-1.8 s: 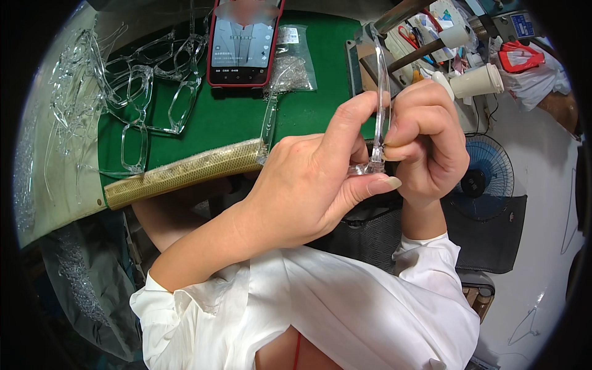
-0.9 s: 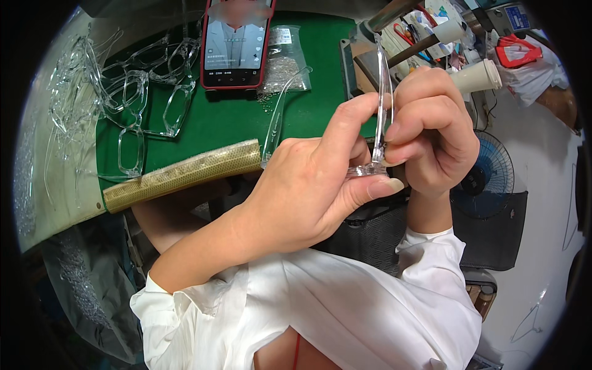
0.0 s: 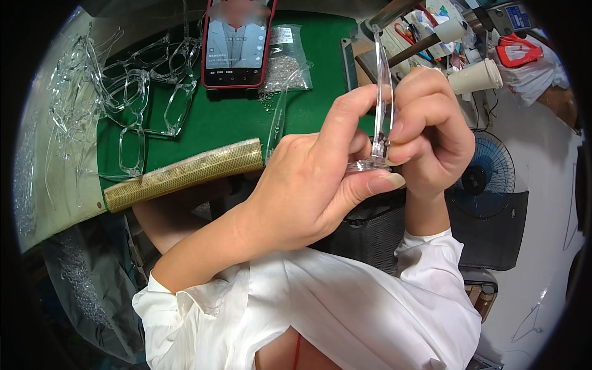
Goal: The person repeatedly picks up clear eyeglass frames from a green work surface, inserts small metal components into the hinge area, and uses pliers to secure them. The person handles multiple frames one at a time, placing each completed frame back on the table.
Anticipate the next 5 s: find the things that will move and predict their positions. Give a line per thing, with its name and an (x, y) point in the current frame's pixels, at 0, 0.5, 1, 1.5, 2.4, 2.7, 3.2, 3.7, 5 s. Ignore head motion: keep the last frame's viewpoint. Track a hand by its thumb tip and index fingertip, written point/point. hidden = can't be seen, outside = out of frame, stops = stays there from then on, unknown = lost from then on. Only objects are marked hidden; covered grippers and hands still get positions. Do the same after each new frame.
clear eyeglass frame: (363, 165) (391, 115) (440, 62) (446, 54) (29, 235) (50, 203) (45, 193) hidden hidden
left hand: (397, 183)/(364, 88) (417, 127)/(383, 51) (422, 77)/(412, 71) (436, 65)/(419, 63) unknown
right hand: (379, 143)/(394, 129) (415, 108)/(394, 95) (462, 52)/(445, 48) unknown

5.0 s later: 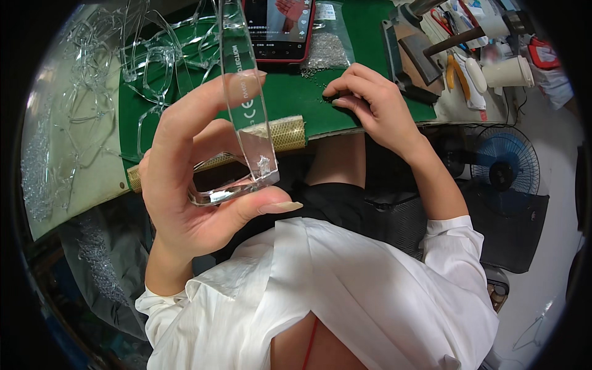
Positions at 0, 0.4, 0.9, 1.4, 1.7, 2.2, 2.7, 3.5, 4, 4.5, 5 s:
clear eyeglass frame: (227, 190) (228, 195) (348, 209) (388, 155) (389, 155) (387, 153) (391, 155) (435, 101) (478, 47) (476, 37) (463, 45)
left hand: (294, 206)/(220, 72) (301, 226)/(224, 73) (381, 245)/(389, 106) (411, 172)/(411, 98) (411, 172)/(413, 100) (413, 175)/(412, 98) (413, 169)/(415, 95) (441, 107)/(443, 48) (463, 61)/(468, 56) (472, 50)/(471, 47) (453, 65)/(471, 35)
right hand: (338, 103)/(336, 92) (332, 99)/(335, 91) (363, 85)/(365, 86) (425, 136)/(438, 125) (427, 139)/(438, 125) (429, 141)/(438, 124) (432, 140)/(439, 121) (482, 101)/(457, 77) (506, 49)/(493, 43) unknown

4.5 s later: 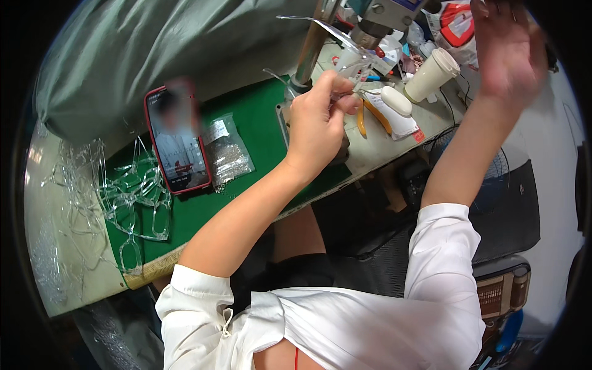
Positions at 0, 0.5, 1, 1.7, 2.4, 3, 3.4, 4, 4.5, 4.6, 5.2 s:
clear eyeglass frame: (350, 79) (308, 117) (117, 291) (139, 290) (149, 289) (151, 289) (153, 290) (173, 302) (250, 257) (255, 259) (254, 254)
black press lever: (467, 2) hidden hidden hidden hidden hidden hidden outside stops
left hand: (350, 96)/(348, 93) (306, 143)/(312, 101) (76, 258)/(66, 232) (113, 306)/(111, 219) (129, 307)/(114, 220) (131, 307)/(124, 218) (132, 309)/(128, 219) (159, 321)/(145, 228) (268, 268)/(236, 195) (274, 268)/(240, 196) (279, 264)/(240, 196)
right hand: (530, 39)/(519, 16) (456, 41)/(451, 17) (249, 208)/(247, 198) (252, 197)/(251, 192) (262, 197)/(256, 192) (256, 197)/(252, 195) (256, 200)/(255, 196) (250, 197)/(255, 196) (244, 249)/(257, 222) (245, 260)/(253, 230) (248, 244)/(253, 226)

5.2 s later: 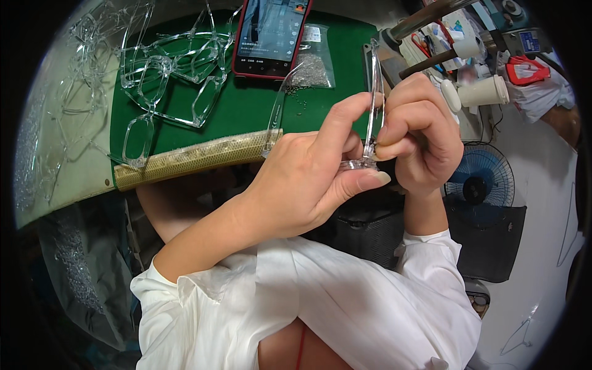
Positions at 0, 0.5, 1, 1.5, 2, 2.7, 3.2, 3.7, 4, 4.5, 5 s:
clear eyeglass frame: (353, 165) (352, 163) (359, 164) (365, 158) (366, 159) (379, 137) (452, 88) (463, 66) (464, 66) (335, 80) (50, 234)
left hand: (382, 183)/(364, 95) (379, 180)/(360, 96) (388, 178)/(370, 94) (391, 173)/(373, 92) (394, 177)/(375, 91) (407, 152)/(380, 70) (422, 96)/(413, 87) (445, 74)/(429, 70) (448, 77)/(433, 75) (329, 116)/(339, 102) (42, 241)/(47, 226)
right hand: (371, 147)/(382, 128) (366, 141)/(380, 126) (376, 143)/(389, 124) (379, 142)/(391, 122) (378, 146)/(392, 127) (388, 135)/(398, 107) (463, 80)/(452, 70) (505, 62)/(502, 52) unknown

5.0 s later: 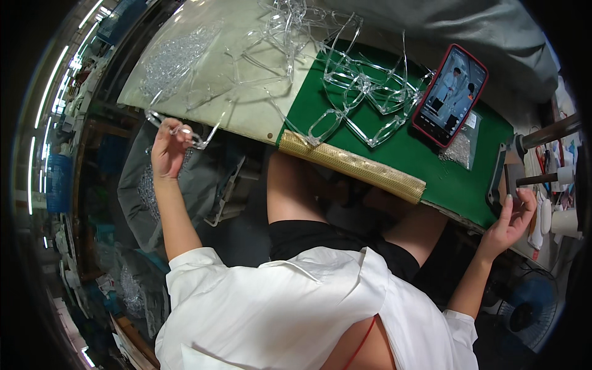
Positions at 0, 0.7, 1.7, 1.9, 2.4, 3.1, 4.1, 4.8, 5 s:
clear eyeglass frame: (180, 131) (199, 96) hidden hidden hidden hidden hidden hidden hidden
clear eyeglass frame: hidden (266, 55) (351, 154) (372, 181) (400, 194) (420, 190) (421, 180) (441, 218) (453, 223)
left hand: (164, 129)/(177, 124) (280, 65)/(265, 64) (330, 127)/(370, 71) (389, 195)/(399, 115) (422, 229)/(420, 116) (444, 215)/(449, 134) (447, 199)/(445, 122) (452, 237)/(475, 175) (460, 241)/(483, 184)
right hand: (512, 199)/(522, 190) (497, 205)/(502, 201) (441, 182)/(445, 175) (441, 180)/(444, 172) (442, 181)/(449, 178) (445, 180)/(452, 181) (451, 175)/(456, 177) (474, 177)/(475, 180) (491, 226)/(495, 214)

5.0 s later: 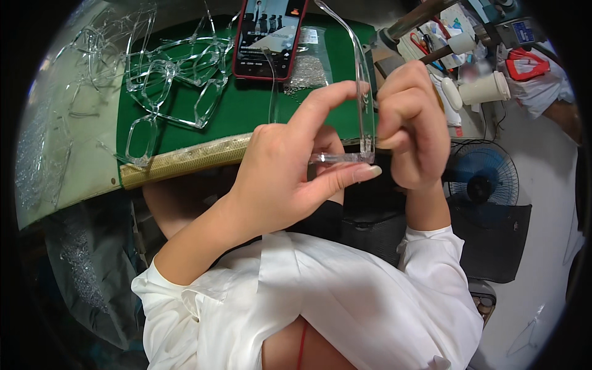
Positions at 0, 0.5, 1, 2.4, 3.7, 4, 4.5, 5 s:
clear eyeglass frame: (333, 157) (336, 157) (330, 157) (281, 138) (227, 119) (293, 146) (340, 155) (351, 147)
left hand: (355, 172)/(348, 93) (354, 173)/(352, 96) (355, 175)/(351, 96) (327, 150)/(305, 46) (280, 130)/(244, 25) (326, 156)/(307, 54) (364, 172)/(357, 90) (370, 154)/(370, 78)
right hand: (382, 138)/(383, 120) (364, 146)/(377, 125) (362, 146)/(371, 124) (361, 96)/(358, 91) (317, 109)/(324, 106) (328, 102)/(334, 101) (381, 137)/(382, 121) (397, 133)/(395, 108)

